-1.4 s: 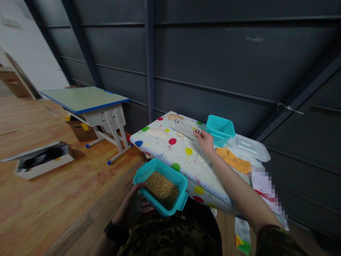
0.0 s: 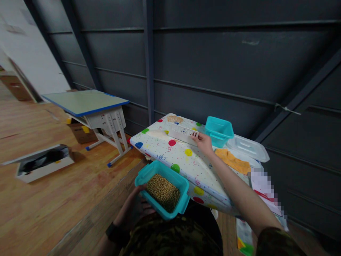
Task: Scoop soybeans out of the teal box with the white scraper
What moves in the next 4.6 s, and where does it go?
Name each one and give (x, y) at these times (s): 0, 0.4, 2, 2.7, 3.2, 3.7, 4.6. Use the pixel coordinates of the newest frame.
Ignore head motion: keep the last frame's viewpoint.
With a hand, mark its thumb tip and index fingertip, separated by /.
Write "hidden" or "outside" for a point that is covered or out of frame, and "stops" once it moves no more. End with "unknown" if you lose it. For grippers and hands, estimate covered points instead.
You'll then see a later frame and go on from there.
teal box of soybeans: (162, 189) (163, 189) (169, 187) stops
white slotted scraper: (183, 134) (186, 136) (199, 169) (200, 162) (198, 143) (204, 156) (204, 156)
left hand: (147, 186)/(148, 186) (148, 186)/(148, 186) (156, 185)/(153, 183) (155, 185)/(153, 180) (152, 184)/(153, 181) (154, 184)/(156, 185) (153, 182)/(155, 182)
right hand: (188, 134)/(191, 137) (194, 137)/(195, 139) (210, 174)/(214, 184) (211, 166)/(217, 176) (206, 146)/(212, 154) (213, 160)/(214, 167) (214, 161)/(216, 167)

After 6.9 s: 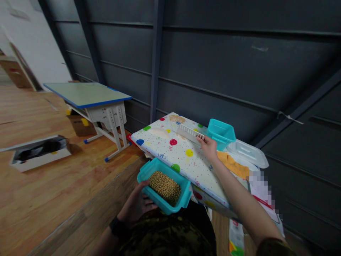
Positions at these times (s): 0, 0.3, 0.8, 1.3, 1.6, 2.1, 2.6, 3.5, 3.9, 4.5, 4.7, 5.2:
white slotted scraper: (190, 134) (190, 136) (189, 136) (188, 136) (187, 136) (186, 138) (185, 139) (196, 147) (199, 156) (207, 171) (203, 164) (203, 162)

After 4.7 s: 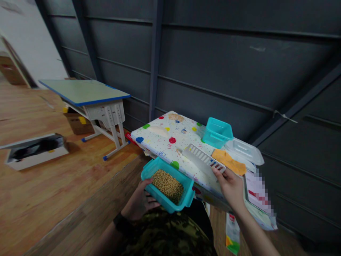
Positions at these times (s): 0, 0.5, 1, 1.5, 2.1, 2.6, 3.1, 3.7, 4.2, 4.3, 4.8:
teal box of soybeans: (167, 184) (168, 185) (166, 184) (166, 184) (163, 182) stops
white slotted scraper: (202, 161) (202, 159) (200, 156) (198, 156) (189, 161) (198, 139) (184, 132) (184, 134) (185, 135) (185, 136) (188, 140)
left hand: (153, 178)/(153, 180) (152, 179)/(154, 180) (152, 178)/(152, 178) (152, 177)/(152, 179) (149, 179)/(149, 176) (148, 176)/(148, 176) (146, 176)/(147, 175) (147, 176)/(148, 174) (146, 176)/(147, 174) (147, 176)/(147, 175) (147, 176)/(149, 176)
right hand: (213, 167)/(213, 174) (211, 166)/(212, 174) (209, 162)/(211, 170) (207, 162)/(209, 170) (198, 163)/(197, 166) (206, 144)/(205, 146) (188, 132)/(191, 138) (190, 134)/(191, 139) (192, 136)/(195, 141) (192, 136)/(194, 141) (197, 142)/(198, 147)

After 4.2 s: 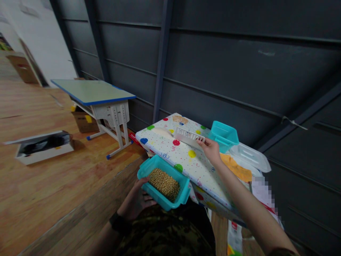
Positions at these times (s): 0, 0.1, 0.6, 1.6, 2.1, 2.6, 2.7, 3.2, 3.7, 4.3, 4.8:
white slotted scraper: (189, 138) (189, 139) (192, 143) (195, 156) (199, 160) (201, 168) (203, 155) (192, 136) (182, 137) (179, 147) (182, 134)
right hand: (196, 139)/(198, 145) (196, 139)/(198, 145) (201, 146)/(202, 151) (206, 160)/(206, 165) (210, 165)/(209, 170) (211, 170)/(212, 178) (212, 162)/(213, 170) (199, 139)/(201, 148) (186, 142)/(187, 149) (187, 149)/(188, 150) unknown

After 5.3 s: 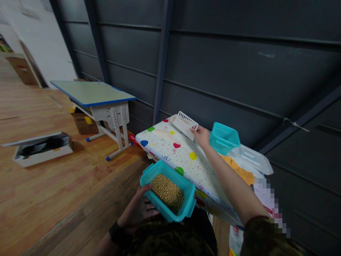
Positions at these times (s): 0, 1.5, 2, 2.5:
white slotted scraper: (185, 125) (182, 130) (174, 126) (181, 124)
right hand: (188, 127)/(190, 129) (186, 138)/(185, 142) (174, 136)/(173, 135) (185, 128)/(185, 127)

